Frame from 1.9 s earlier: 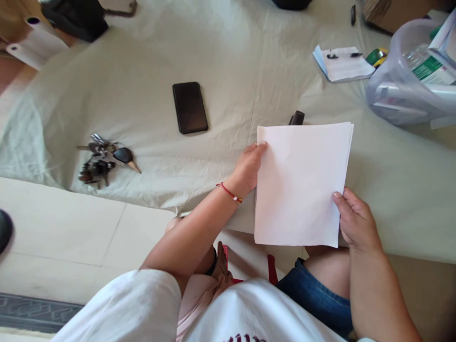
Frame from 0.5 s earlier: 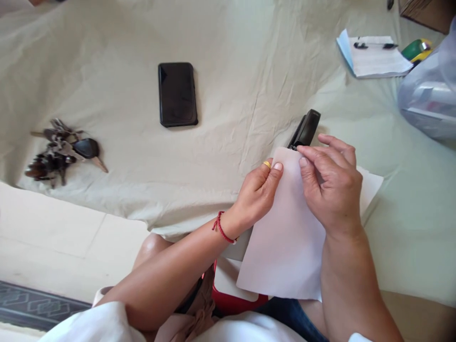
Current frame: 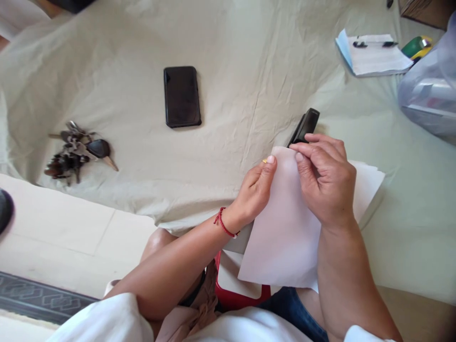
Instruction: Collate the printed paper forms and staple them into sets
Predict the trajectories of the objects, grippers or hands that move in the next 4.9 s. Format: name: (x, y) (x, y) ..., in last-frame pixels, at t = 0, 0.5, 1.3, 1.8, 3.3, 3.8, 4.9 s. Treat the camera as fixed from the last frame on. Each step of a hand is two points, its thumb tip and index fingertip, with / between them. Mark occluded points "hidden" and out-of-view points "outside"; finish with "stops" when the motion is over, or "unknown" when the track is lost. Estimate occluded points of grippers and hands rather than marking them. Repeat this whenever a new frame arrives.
left hand: (282, 152)/(281, 179) (282, 151)/(289, 175) (290, 153)/(277, 179) (281, 153)/(276, 181) (283, 164)/(271, 180) (281, 160)/(268, 179) (286, 161)/(267, 179)
right hand: (300, 155)/(286, 151) (303, 154)/(291, 152) (300, 156)/(289, 150) (297, 154)/(287, 154) (292, 157)/(283, 154) (289, 159)/(276, 145) (291, 165)/(275, 146)

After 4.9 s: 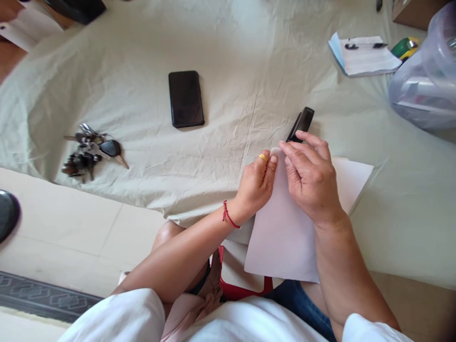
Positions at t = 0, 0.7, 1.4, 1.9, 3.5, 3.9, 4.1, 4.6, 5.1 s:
stack of printed paper forms: (295, 219) (290, 204) (291, 200) (289, 197) (337, 68) (361, 40) (369, 84) (349, 82) (311, 129)
left hand: (284, 153)/(267, 171) (261, 138)/(251, 159) (263, 135)/(263, 148) (272, 143)/(268, 153) (273, 174)/(258, 158) (274, 166)/(253, 166) unknown
right hand: (289, 157)/(274, 141) (347, 145)/(336, 143) (328, 159)/(321, 155) (333, 157)/(328, 154) (370, 137)/(357, 138) (361, 146)/(360, 132) (355, 147)/(351, 136) (363, 151)/(360, 143) (340, 159)/(332, 150)

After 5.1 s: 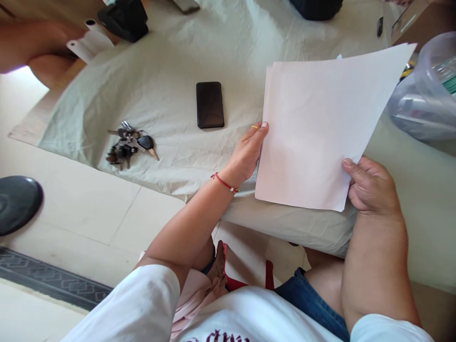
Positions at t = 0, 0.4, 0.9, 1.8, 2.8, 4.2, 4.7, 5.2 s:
stack of printed paper forms: (317, 133) (311, 135) (329, 104) (356, 75) (362, 99) (297, 137) (299, 150) (305, 161)
left hand: (273, 116)/(272, 132) (275, 127)/(272, 129) (281, 120)/(280, 110) (296, 137)/(282, 129) (289, 148)/(277, 139) (259, 113)/(252, 127) (268, 128)/(260, 131) (263, 135)/(263, 139)
right hand: (341, 159)/(335, 152) (335, 160)/(334, 149) (342, 160)/(352, 141) (366, 157)/(377, 131) unknown

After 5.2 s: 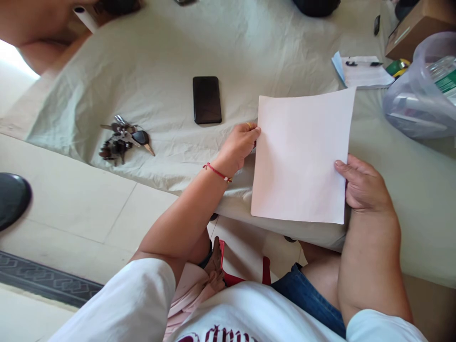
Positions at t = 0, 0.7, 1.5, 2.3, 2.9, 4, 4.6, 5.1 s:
stack of printed paper forms: (302, 158) (301, 204) (302, 205) (299, 207) (294, 211) (292, 219) (293, 219) (292, 197)
black stapler: hidden (304, 128) (304, 128) (304, 128) (295, 134) (284, 142) (287, 141) (295, 121)
left hand: (261, 132)/(261, 135) (277, 154)/(275, 159) (271, 153)/(273, 157) (271, 159)/(271, 162) (273, 160)/(269, 160) (273, 159)/(273, 161) (271, 159)/(273, 160) (280, 146)/(281, 152)
right hand: (329, 160)/(326, 156) (340, 164)/(335, 164) (333, 162)/(331, 168) (343, 141)/(345, 136) (293, 134)/(293, 123) (270, 126)/(273, 116) (280, 127)/(277, 115) (369, 97)/(358, 99)

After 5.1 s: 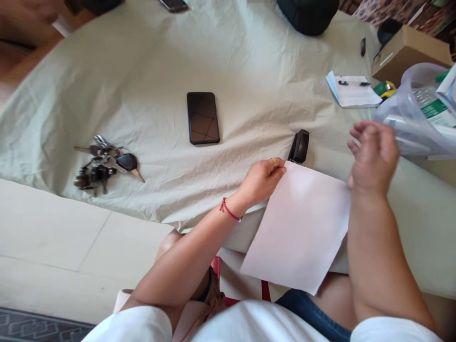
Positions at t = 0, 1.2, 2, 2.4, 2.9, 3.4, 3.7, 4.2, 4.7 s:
stack of printed paper forms: (299, 226) (295, 188) (298, 183) (294, 182) (293, 181) (285, 179) (270, 181) (272, 177) (272, 175)
blank white paper sheet: hidden (311, 178) (399, 224) (401, 226) (402, 229) (351, 163) (317, 176) (314, 182) (316, 178)
left hand: (284, 170)/(285, 177) (279, 165)/(279, 167) (277, 166)/(278, 161) (276, 166)/(273, 163) (274, 165)/(272, 161) (274, 164)/(274, 161) (275, 162)/(273, 161) (272, 156)/(268, 153) (274, 161)/(273, 159)
right hand: (370, 127)/(357, 125) (337, 180)/(340, 184) (368, 179)/(346, 170) (376, 178)/(366, 175) (378, 178)/(369, 174) (363, 176)/(363, 177) (340, 180)/(344, 181) (328, 184)/(336, 177) (333, 184)/(339, 176)

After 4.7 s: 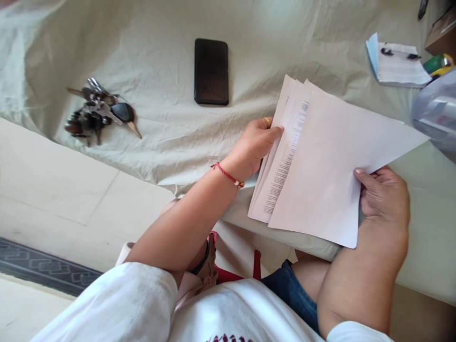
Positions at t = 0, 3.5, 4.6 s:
stack of printed paper forms: (282, 152) (305, 156) hidden
blank white paper sheet: (331, 163) hidden (366, 153)

